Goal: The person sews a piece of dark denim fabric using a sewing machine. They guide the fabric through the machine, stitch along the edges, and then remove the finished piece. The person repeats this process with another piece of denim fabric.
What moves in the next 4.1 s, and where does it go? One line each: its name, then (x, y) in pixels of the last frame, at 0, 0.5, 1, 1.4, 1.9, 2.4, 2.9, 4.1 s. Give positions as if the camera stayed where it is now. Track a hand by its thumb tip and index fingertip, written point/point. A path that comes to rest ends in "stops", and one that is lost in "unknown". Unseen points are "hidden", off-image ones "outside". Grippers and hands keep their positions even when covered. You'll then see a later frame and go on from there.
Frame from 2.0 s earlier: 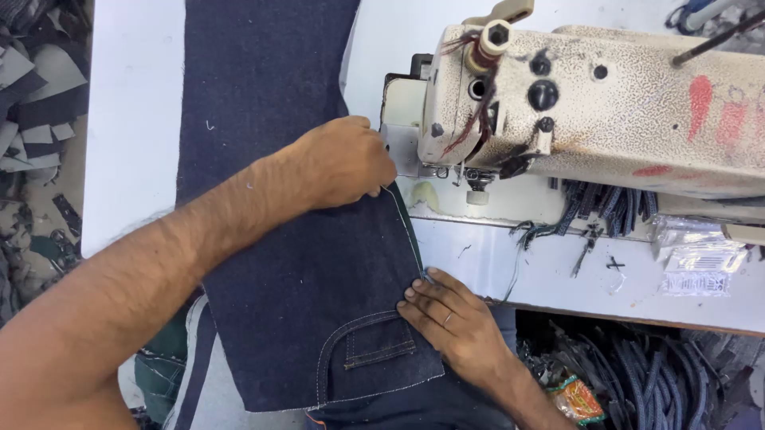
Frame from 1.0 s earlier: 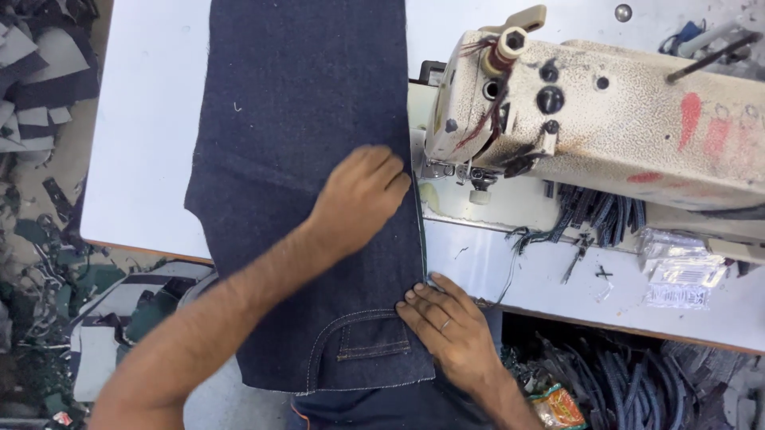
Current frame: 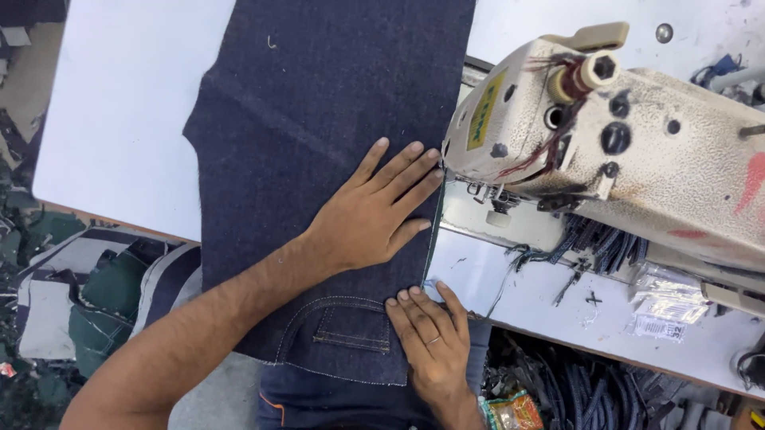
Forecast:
dark denim panel with coin pocket: (325, 167) (324, 166) (330, 160) (330, 157) (331, 149) (328, 135) (345, 82) (345, 105)
left hand: (426, 228)/(435, 175) (424, 223)/(436, 175) (429, 226)/(443, 174) (440, 223)/(445, 172) (435, 212)/(438, 170) (423, 168)/(436, 135) (436, 89)/(458, 62) (410, 208)/(423, 194)
right hand: (398, 324)/(392, 300) (396, 323)/(390, 302) (400, 326)/(393, 299) (399, 320)/(392, 300) (403, 322)/(396, 299) (399, 293)/(391, 266) (424, 225)/(414, 193) (420, 270)/(408, 239)

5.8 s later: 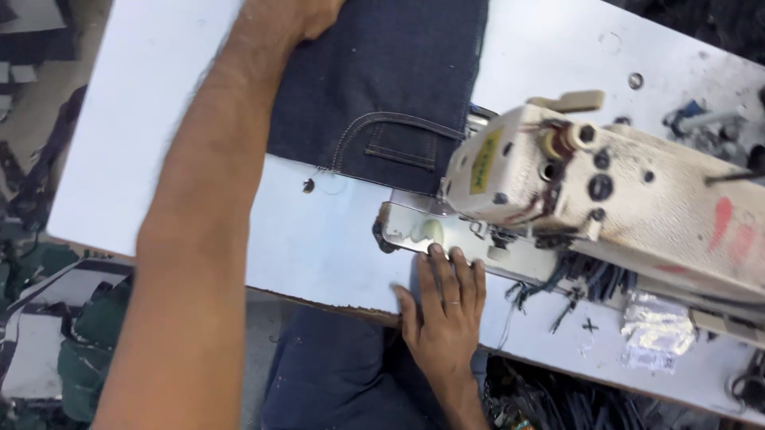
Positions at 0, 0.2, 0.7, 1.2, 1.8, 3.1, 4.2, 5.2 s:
dark denim panel with coin pocket: hidden hidden (224, 202) (231, 204) (251, 190) (287, 194) (235, 182) (239, 180)
small white label: hidden hidden hidden hidden hidden (481, 254) (424, 225) (421, 220)
right hand: (399, 289)/(422, 258) (401, 296)/(419, 268) (394, 304)/(422, 259) (396, 287)/(412, 251) (397, 263)/(418, 226) (495, 273)/(506, 257) (371, 261)/(397, 234) (378, 269)/(398, 245)

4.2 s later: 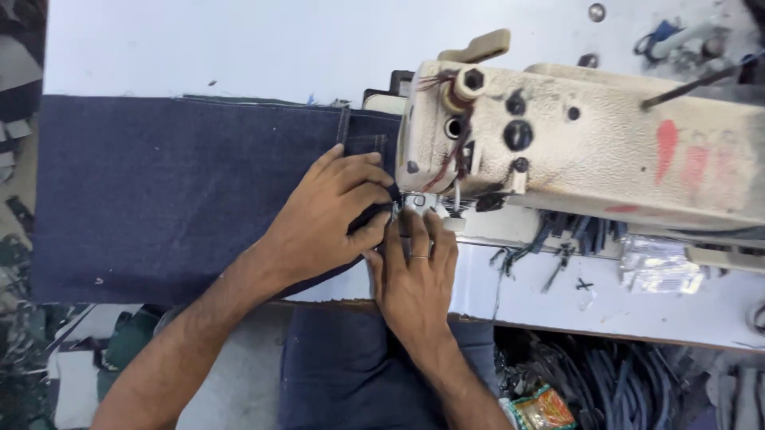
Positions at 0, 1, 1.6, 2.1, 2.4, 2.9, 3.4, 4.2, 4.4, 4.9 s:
dark denim panel with coin pocket: (215, 197) (221, 195) (225, 175) (211, 167) (224, 165) (229, 171) (226, 168) (226, 158) (226, 157) (242, 157)
left hand: (383, 220)/(382, 201) (385, 218)/(393, 190) (390, 213)/(402, 184) (395, 188)/(395, 177) (372, 145)/(375, 100) (358, 172)/(371, 92) (379, 198)/(400, 182) (393, 198)/(400, 157) stops
right hand: (370, 252)/(392, 219) (380, 258)/(397, 231) (399, 227)/(421, 186) (405, 206)/(421, 195) (409, 195)/(428, 198) (407, 196)/(425, 201) (409, 193)/(431, 188) (408, 206)/(418, 174) (408, 205)/(418, 172) (410, 211)/(426, 183)

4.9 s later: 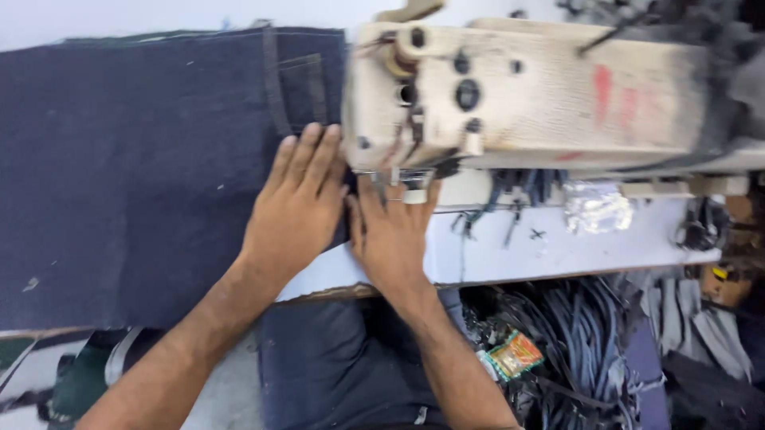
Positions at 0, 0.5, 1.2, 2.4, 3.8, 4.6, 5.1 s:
dark denim panel with coin pocket: (161, 173) (194, 183) (135, 180) (96, 173) outside (274, 11) (274, 11)
denim panel with gold logo and green pocket lining: hidden (196, 381) (196, 381) (196, 381) hidden outside outside
denim belt loop strip: hidden (534, 190) (511, 185) (341, 158) (378, 52) (365, 13) (365, 13)
left hand: (341, 193)/(342, 148) (371, 300)/(375, 266) (354, 303)/(363, 272) (325, 178)/(330, 159) outside outside unknown
right hand: (358, 202)/(370, 171) (548, 192)/(561, 180) (519, 205)/(521, 195) (357, 196)/(355, 160) (377, 236)/(383, 199) (368, 262)/(370, 232) (367, 267)/(367, 242)

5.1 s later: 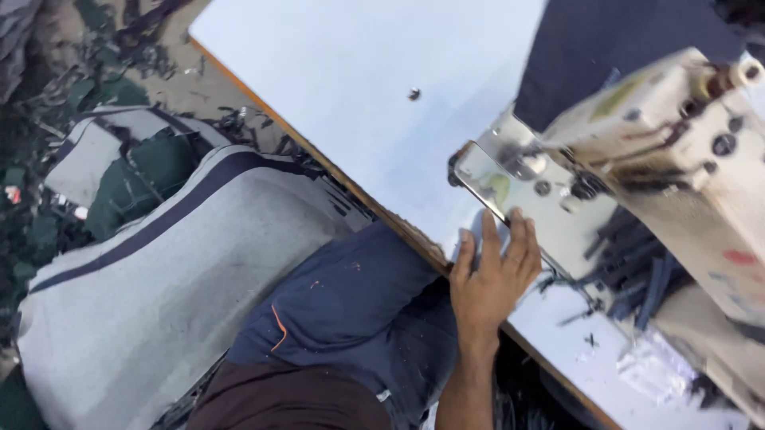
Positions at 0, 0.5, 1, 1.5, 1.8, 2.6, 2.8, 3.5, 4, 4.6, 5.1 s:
denim panel with gold logo and green pocket lining: (170, 283) (180, 265) (352, 130) outside outside (290, 166) (285, 49) (356, 65) (359, 91) (322, 94) (309, 77)
right hand: (467, 232)/(488, 214) (472, 233)/(493, 211) (457, 208)/(453, 183) (424, 100)/(409, 67) (409, 129)/(407, 115) (516, 314)/(564, 258) (457, 178)/(483, 150) (498, 256)/(480, 216) (488, 222)/(482, 224) (434, 234)/(500, 219) (436, 203)/(451, 186)

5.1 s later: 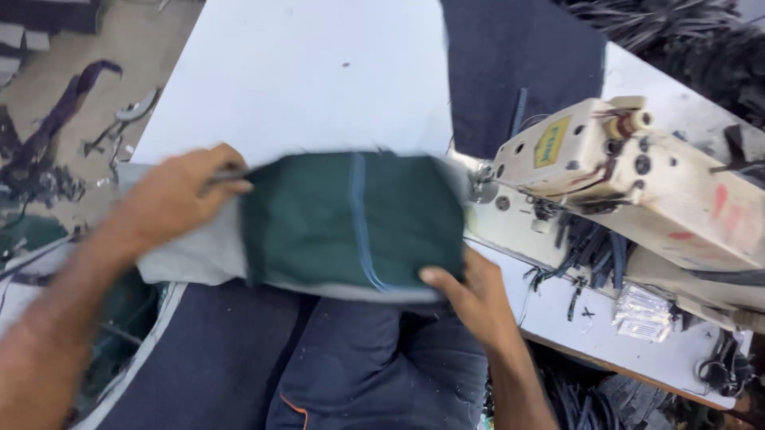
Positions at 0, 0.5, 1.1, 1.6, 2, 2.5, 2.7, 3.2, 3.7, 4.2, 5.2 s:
denim panel with gold logo and green pocket lining: (293, 221) (206, 88) (267, 142) (279, 135) (303, 138) (300, 139) (304, 146) (303, 155) (305, 154) (309, 155) (311, 129)
right hand: (425, 269)/(428, 244) (392, 65)/(382, 35) (370, 198)/(384, 159) (387, 233)/(402, 195) (386, 245)/(403, 206) (390, 241)/(407, 206) (404, 205)/(422, 165) (370, 192)/(398, 153) (374, 192)/(399, 155) (377, 189)/(396, 153) (404, 188)/(424, 162)

